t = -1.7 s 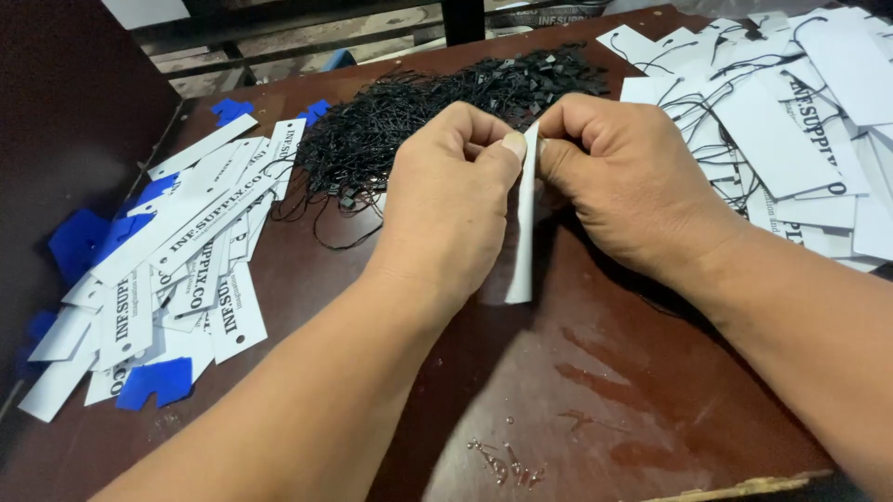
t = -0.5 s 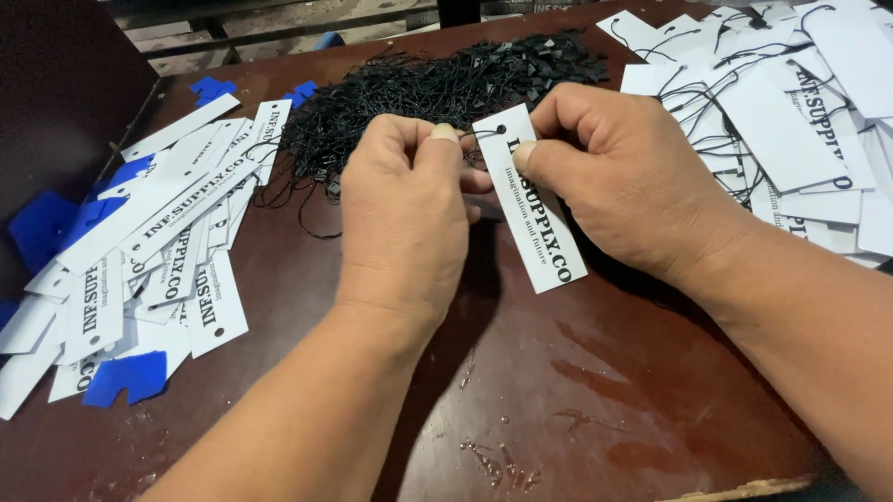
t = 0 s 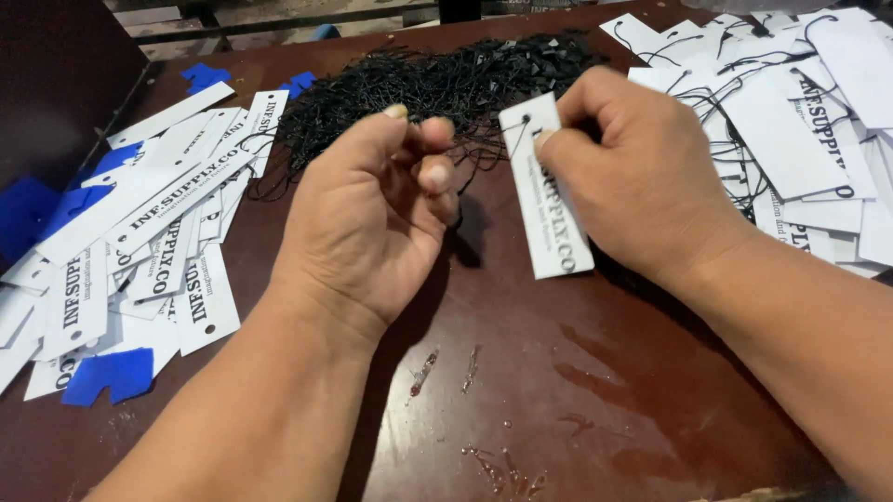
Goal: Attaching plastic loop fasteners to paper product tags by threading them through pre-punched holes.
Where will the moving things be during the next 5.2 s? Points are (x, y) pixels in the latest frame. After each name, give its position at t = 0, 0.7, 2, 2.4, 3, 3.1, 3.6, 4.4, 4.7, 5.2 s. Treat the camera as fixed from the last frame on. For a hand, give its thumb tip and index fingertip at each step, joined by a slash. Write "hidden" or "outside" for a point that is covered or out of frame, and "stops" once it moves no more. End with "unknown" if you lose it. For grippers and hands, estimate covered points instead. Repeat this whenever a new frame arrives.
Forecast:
white printed paper tag: (546, 188) (561, 142) (737, 76) (853, 79) stops
black string loop fastener: (508, 151) (581, 77) hidden hidden hidden hidden hidden hidden hidden hidden
black string loop fastener: hidden hidden hidden hidden (555, 144) (554, 145) (570, 131) (605, 102) (523, 184) (509, 151)
left hand: (406, 117)/(401, 127) (468, 173)/(471, 189) (477, 152)/(478, 160) (508, 161)/(521, 162) (520, 167)/(529, 173) (521, 168)/(529, 175) (521, 175)/(533, 178) (495, 169)/(517, 146) (494, 176)/(511, 166) (487, 169)/(498, 160)
right hand: (554, 137)/(559, 154) (609, 90)/(630, 119) (837, 43)/(819, 67) unknown

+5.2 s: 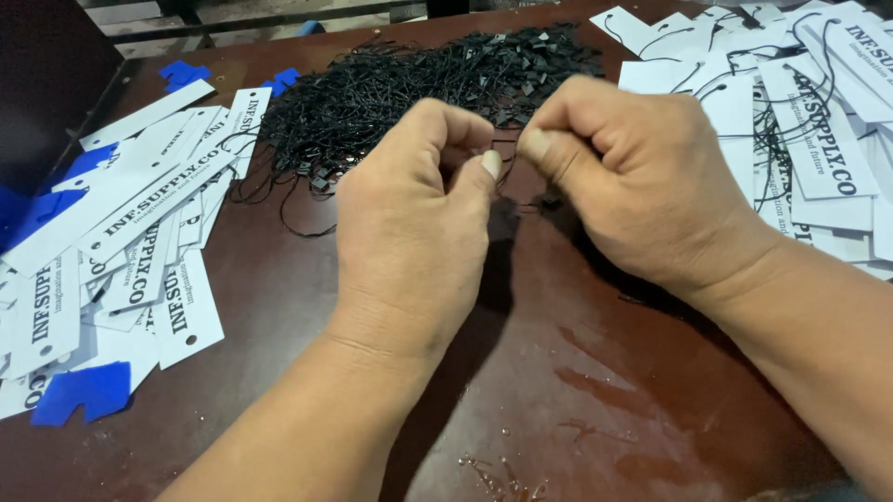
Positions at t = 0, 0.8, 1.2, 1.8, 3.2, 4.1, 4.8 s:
black string loop fastener: (508, 142) (504, 147) (578, 142) (621, 114) (504, 187) (504, 162) (528, 146)
left hand: (486, 161)/(497, 152) (477, 155)/(485, 160) (451, 159)/(467, 168) (450, 164)/(467, 173) (497, 169)/(500, 130) (483, 157)/(500, 156) (435, 134)/(449, 135)
right hand: (526, 135)/(532, 162) (530, 138)/(516, 153) (578, 89)/(562, 106) (648, 56)/(616, 78) (502, 191)/(500, 183) (524, 162)/(519, 168) (545, 136)/(544, 146)

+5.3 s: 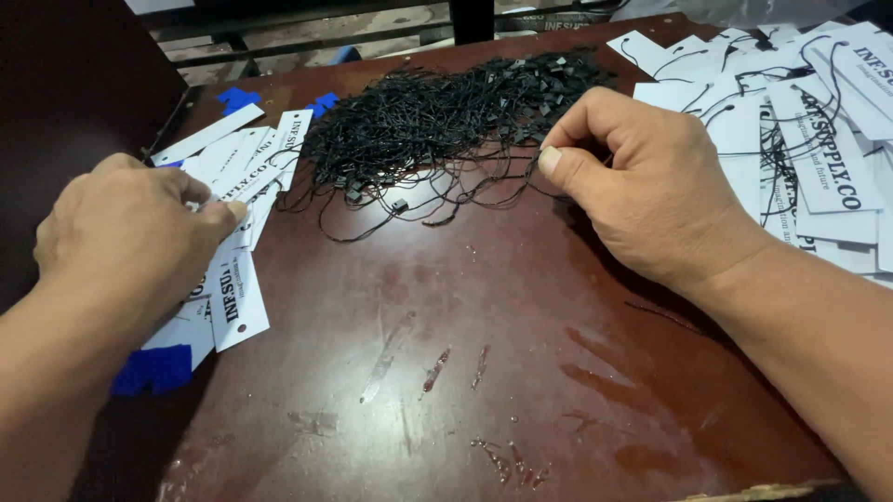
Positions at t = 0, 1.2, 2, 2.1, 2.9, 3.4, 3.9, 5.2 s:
white printed paper tag: (246, 184) (505, 159) (549, 187) (557, 173) (539, 204) (541, 210) (535, 213) (568, 243)
black string loop fastener: (534, 165) (548, 161) (547, 155) (555, 152) (553, 138) (546, 149) (546, 152) (543, 167)
left hand: (239, 199)/(206, 199) (499, 153)/(477, 133) (526, 140)/(529, 127) (532, 134)/(530, 103) (537, 146)/(561, 136) (534, 156)/(562, 136) (536, 153)/(562, 152) (522, 166)/(525, 185)
right hand: (554, 158)/(553, 172) (557, 143)/(564, 160) (561, 143)/(563, 159) (569, 134)/(570, 150) (554, 144)/(567, 155) (547, 153)/(560, 170) (548, 153)/(558, 169) (553, 175)/(532, 187)

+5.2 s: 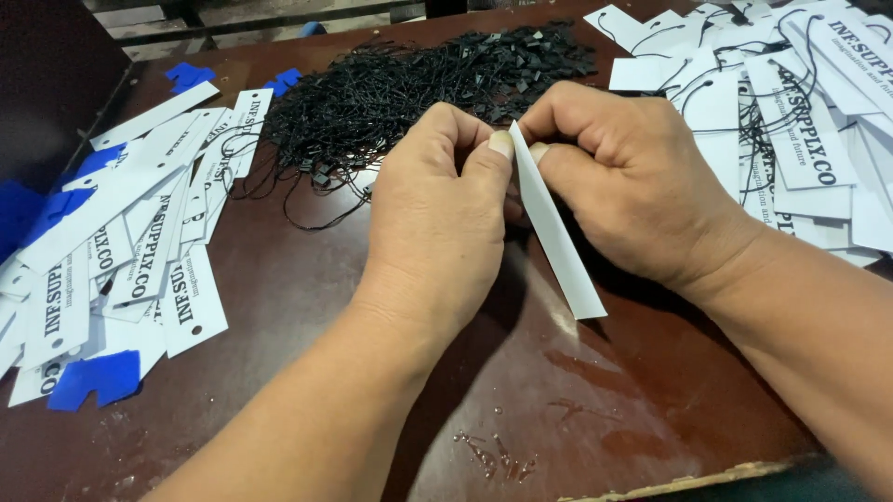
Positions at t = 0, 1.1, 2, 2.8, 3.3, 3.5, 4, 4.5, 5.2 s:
white printed paper tag: (554, 226) (536, 171) (600, 93) (666, 26) (690, 65) (700, 80) (725, 121) stops
black string loop fastener: (522, 145) (488, 121) (585, 37) outside (673, 13) (678, 34) (690, 84) stops
left hand: (500, 144)/(503, 164) (440, 131)/(443, 131) (469, 139)/(459, 168) (448, 141)/(442, 124) (447, 139)/(435, 113) (447, 139)/(432, 116) (447, 144)/(441, 122) (370, 128)/(374, 95) (291, 125)/(279, 106)
right hand: (533, 153)/(510, 167) (543, 169)/(506, 142) (618, 96)/(605, 90) outside/(692, 24) (715, 15)/outside (555, 112)/(548, 77) (528, 152)/(525, 128) (558, 125)/(544, 114) (366, 181)/(385, 180)

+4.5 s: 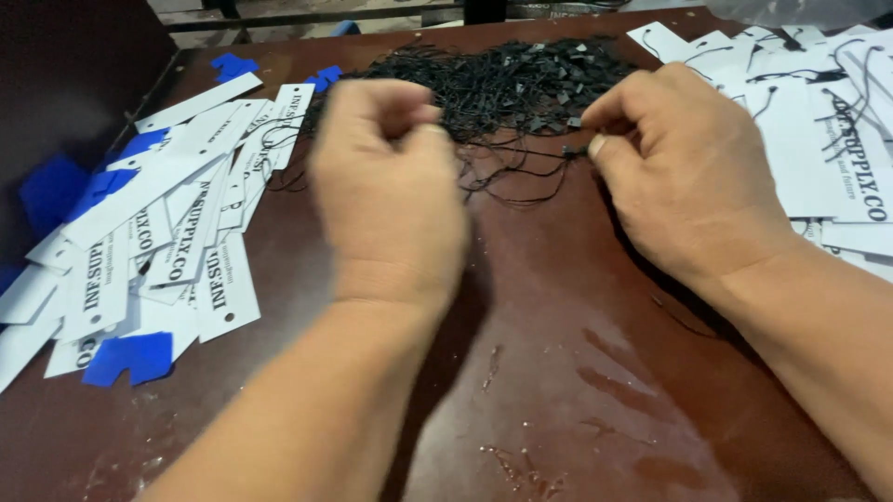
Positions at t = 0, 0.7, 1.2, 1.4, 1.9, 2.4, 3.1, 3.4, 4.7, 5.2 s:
black string loop fastener: hidden (395, 192) (474, 142) (574, 106) (663, 71) (555, 141) (674, 68) (723, 47) (520, 195) (514, 189)
left hand: (417, 133)/(425, 100) (338, 124)/(328, 104) (455, 146)/(455, 139) (439, 132)/(442, 143) (401, 131)/(409, 137) (541, 156)/(509, 29) (429, 131)/(438, 141) (429, 133)/(444, 136) (510, 163)/(510, 106) (498, 156)/(505, 113)
right hand: (603, 142)/(590, 129) (405, 184)/(423, 184) (495, 104)/(495, 112) (600, 90)/(585, 69) (691, 67)/(689, 44) (581, 127)/(565, 102) (694, 73)/(701, 40) (766, 48)/(757, 20) (523, 191)/(515, 162) (523, 199)/(510, 189)

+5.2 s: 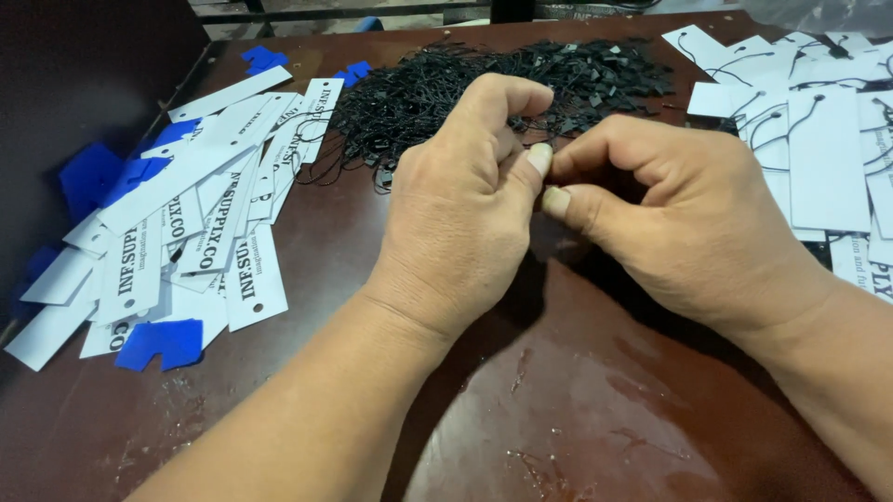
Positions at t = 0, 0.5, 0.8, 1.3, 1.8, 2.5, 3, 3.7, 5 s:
white printed paper tag: (159, 191) (159, 191) (159, 191) (159, 191) (159, 191) (241, 160) (204, 130) (552, 190) (563, 201)
black string loop fastener: (547, 188) (558, 225) (557, 225) (610, 133) (620, 138) (620, 131) (627, 124) (622, 127) (614, 136)
left hand: (533, 154)/(543, 111) (546, 163)/(556, 116) (549, 160)/(562, 121) (439, 94)/(441, 73) (333, 119)/(337, 89) (229, 164)/(184, 163) (161, 147)/(182, 142) (522, 160)/(538, 134) (561, 146)/(547, 141)
right hand: (555, 199)/(542, 188) (562, 188)/(554, 181) (560, 188)/(558, 188) (626, 108)/(623, 134) (632, 116)/(647, 119) (610, 138)/(640, 117) (642, 109)/(631, 111) (637, 104)/(638, 124) (623, 134)/(624, 106)

